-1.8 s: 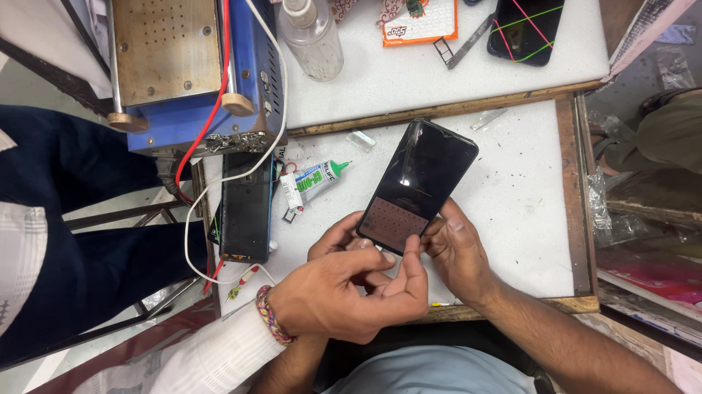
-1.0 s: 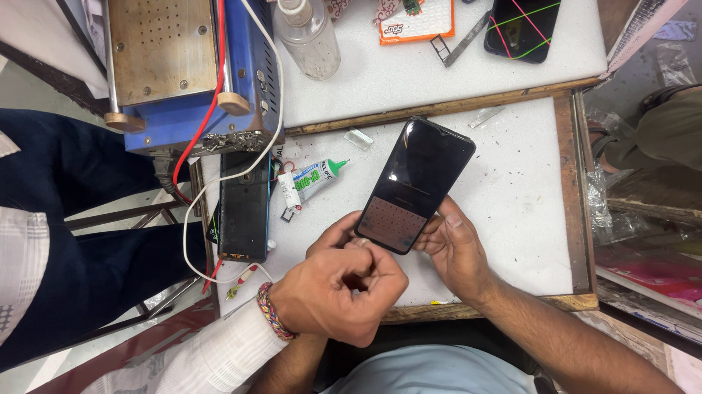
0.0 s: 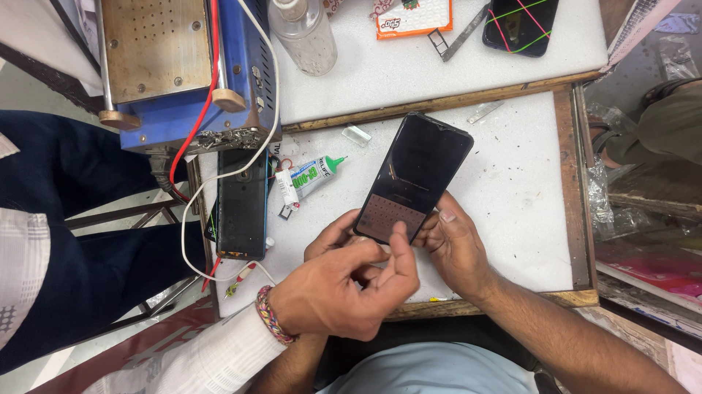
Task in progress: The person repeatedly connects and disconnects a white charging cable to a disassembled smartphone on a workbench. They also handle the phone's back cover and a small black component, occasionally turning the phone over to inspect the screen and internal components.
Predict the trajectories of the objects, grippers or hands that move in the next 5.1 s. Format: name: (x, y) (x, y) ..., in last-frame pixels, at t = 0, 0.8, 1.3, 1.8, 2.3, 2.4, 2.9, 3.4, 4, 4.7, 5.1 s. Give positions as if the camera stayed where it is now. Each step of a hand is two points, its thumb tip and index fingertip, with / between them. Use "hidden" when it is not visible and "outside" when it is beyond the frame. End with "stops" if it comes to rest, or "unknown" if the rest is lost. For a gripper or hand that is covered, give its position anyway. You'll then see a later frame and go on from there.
black smartphone with exposed battery: (415, 178) (413, 179) (413, 180) (411, 179) (415, 184) (414, 183) (416, 184) (414, 185) (423, 229) (419, 232) (417, 225)
white charging cable: (203, 185) (200, 186) (201, 185) (200, 188) (207, 188) (206, 188) (205, 187) (204, 193) (190, 201) (170, 180) (183, 171)
left hand: (362, 245)/(378, 234) (367, 245)/(391, 245) (369, 235)/(392, 230) (378, 234)/(402, 226) (374, 251)/(376, 227) (369, 247)/(371, 226) (366, 256)/(370, 232) (388, 285)/(405, 264) (345, 283)/(362, 249) (337, 279)/(337, 257) (329, 264)/(334, 247)
right hand: (446, 211)/(410, 191) (443, 212)/(408, 193) (444, 213)/(411, 190) (444, 214)/(408, 194) (447, 214)/(409, 199) (445, 214)/(407, 201) (447, 214)/(411, 202) (447, 213)/(408, 206) (498, 220)/(481, 160) (491, 236)/(483, 176) (481, 237)/(482, 170)

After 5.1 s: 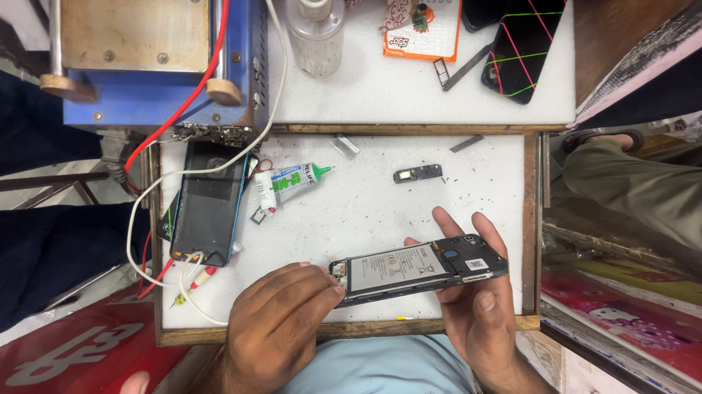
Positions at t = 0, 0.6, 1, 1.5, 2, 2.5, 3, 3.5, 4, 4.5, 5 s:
black smartphone with exposed battery: (420, 269) (427, 281) (426, 299) (432, 298) (435, 300) (435, 296) (430, 298) (417, 284) stops
white charging cable: (157, 182) (143, 194) (136, 200) (134, 204) (129, 207) (128, 207) (132, 203) (137, 203) (140, 201) (151, 200) (150, 201)
small green charging circuit board: (340, 275) (361, 299) hidden hidden hidden hidden hidden hidden hidden hidden hidden
left hand: (322, 302)/(335, 287) (359, 320)/(361, 302) (339, 312)/(352, 294) (350, 317)/(354, 297) (352, 318)/(355, 297) (357, 320)/(355, 298) (359, 321)/(359, 303) (368, 302)/(370, 283) stops
right hand: (487, 291)/(476, 215) (477, 280)/(488, 217) (468, 301)/(470, 287) (469, 298)/(474, 286) (476, 302)/(476, 287) (472, 297)/(475, 284) (471, 302)/(472, 281) (419, 300)/(414, 299) (426, 303)/(425, 307) (431, 310)/(425, 313) (420, 310)/(412, 307)

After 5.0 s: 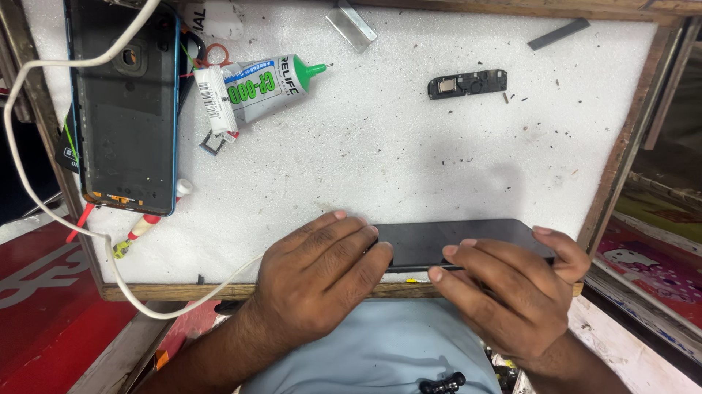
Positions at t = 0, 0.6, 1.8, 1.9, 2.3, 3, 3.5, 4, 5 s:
black smartphone with exposed battery: (448, 240) (446, 242) (443, 239) (445, 239) (427, 223) (450, 187) (448, 194) (456, 186) (458, 193)
white charging cable: (14, 93) (15, 90) (6, 98) (11, 101) outside outside outside outside outside
small green charging circuit board: hidden hidden hidden hidden hidden (375, 206) (377, 210) (382, 204) (394, 209)
left hand: (381, 261)/(382, 243) (373, 263)/(381, 240) (374, 258)/(379, 236) (372, 253)/(379, 232) (375, 244)/(372, 217) (337, 218)/(349, 200) (343, 219)/(343, 210) (365, 206)/(375, 180) (377, 206)/(372, 193)
right hand: (443, 274)/(435, 273) (449, 267)/(456, 282) (448, 258)/(460, 276) (444, 256)/(459, 272) (424, 250)/(436, 228) (402, 233)/(388, 193) (397, 246)/(377, 208) (398, 237)/(394, 220) (397, 207)/(394, 188)

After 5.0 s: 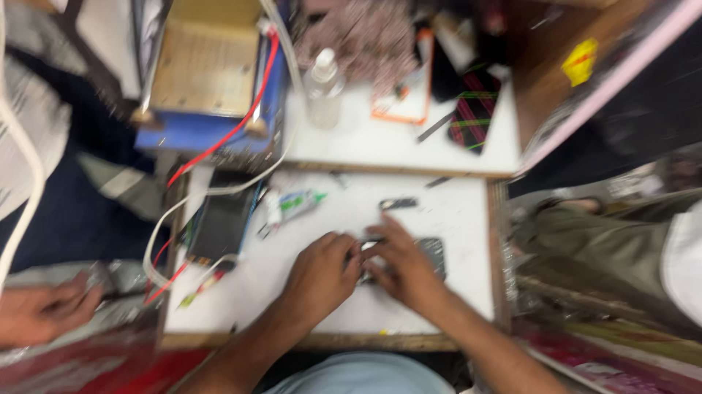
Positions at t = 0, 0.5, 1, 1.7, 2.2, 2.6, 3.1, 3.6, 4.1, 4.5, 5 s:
black smartphone with exposed battery: (404, 260) (404, 261) (385, 265) (395, 263) (395, 263) (395, 263) (395, 263) (395, 263) (403, 267) (396, 269) (396, 267)
small green charging circuit board: (365, 266) (362, 268) (403, 254) (574, 187) (650, 156) hidden hidden hidden hidden hidden hidden
small dark green circuit board: (399, 93) (399, 93) (399, 93) (399, 93) (399, 93) (399, 93) (399, 93) (404, 97) (409, 102) (384, 172) (348, 272)
left hand: (355, 262)/(352, 254) (360, 268)/(364, 241) (357, 277)/(352, 251) (327, 323)/(324, 304) (302, 318)/(303, 297) (300, 309)/(296, 294) (396, 194)/(395, 176) (392, 110)/(399, 99) (390, 126)/(408, 115) (383, 211)/(383, 197) (350, 306)/(351, 290)
right hand: (368, 269)/(364, 254) (372, 269)/(364, 250) (406, 263)/(400, 260) (573, 208)/(568, 214) (649, 177)/(630, 195) (663, 166)/(622, 195) (460, 244)/(456, 242) (416, 293)/(416, 287) (369, 294)/(363, 264) (372, 286)/(367, 264) (376, 285)/(362, 263)

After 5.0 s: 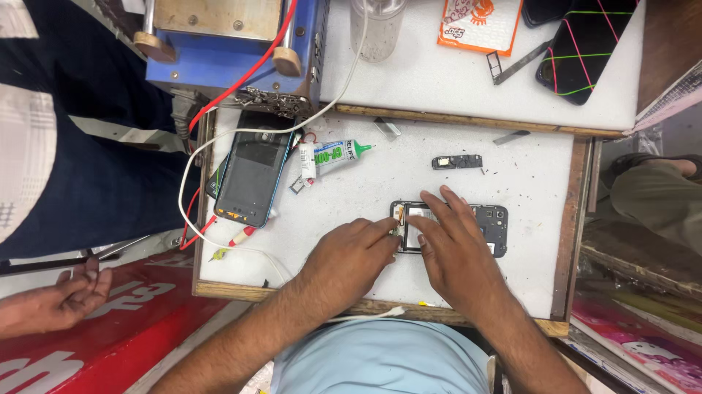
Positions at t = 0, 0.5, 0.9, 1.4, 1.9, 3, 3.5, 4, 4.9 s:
black smartphone with exposed battery: (449, 229) (454, 229) (449, 225) (430, 227) (434, 224) (442, 225) (437, 225) (434, 226) (429, 225)
left hand: (388, 263)/(391, 246) (394, 267)/(400, 243) (394, 257)/(395, 232) (396, 254)/(397, 235) (393, 256)/(396, 234) (390, 254)/(392, 220) (385, 251)/(389, 219) (385, 248)/(388, 222) (378, 247)/(386, 224)
right hand: (420, 243)/(407, 218) (420, 240)/(404, 208) (426, 248)/(410, 220) (428, 220)/(408, 208) (421, 244)/(417, 226) (425, 278)/(409, 252) (424, 279)/(406, 256) (423, 287)/(406, 257) (413, 281)/(401, 257)

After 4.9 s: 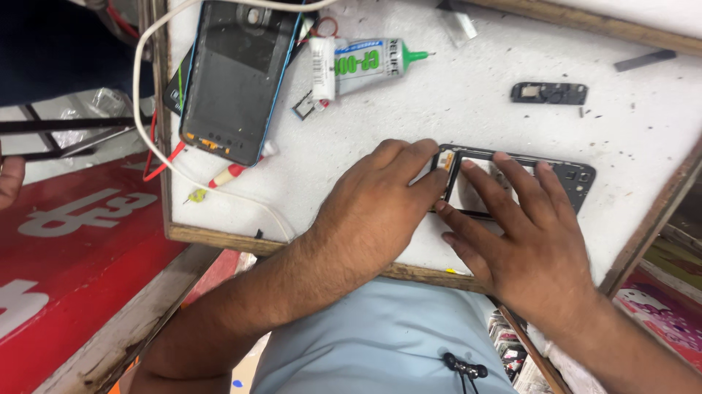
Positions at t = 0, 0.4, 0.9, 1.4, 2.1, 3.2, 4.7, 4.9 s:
black smartphone with exposed battery: (510, 185) (511, 184) (514, 184) (516, 183) (513, 184) (513, 192) (606, 260) (600, 260)
white charging cable: (152, 28) (152, 28) (152, 28) (152, 28) (152, 28) (146, 135) hidden hidden
left hand: (422, 200)/(438, 170) (423, 201)/(439, 167) (429, 202)/(441, 167) (428, 201)/(443, 166) (427, 200)/(437, 170) (350, 311)/(371, 288) (512, 317)/(520, 271) (517, 330)/(551, 304)
right hand: (454, 242)/(445, 210) (456, 246)/(450, 212) (448, 234)/(447, 206) (448, 248)/(449, 212) (443, 240)/(447, 208) (443, 234)/(448, 198) (587, 268)/(615, 265) (579, 273)/(605, 266)

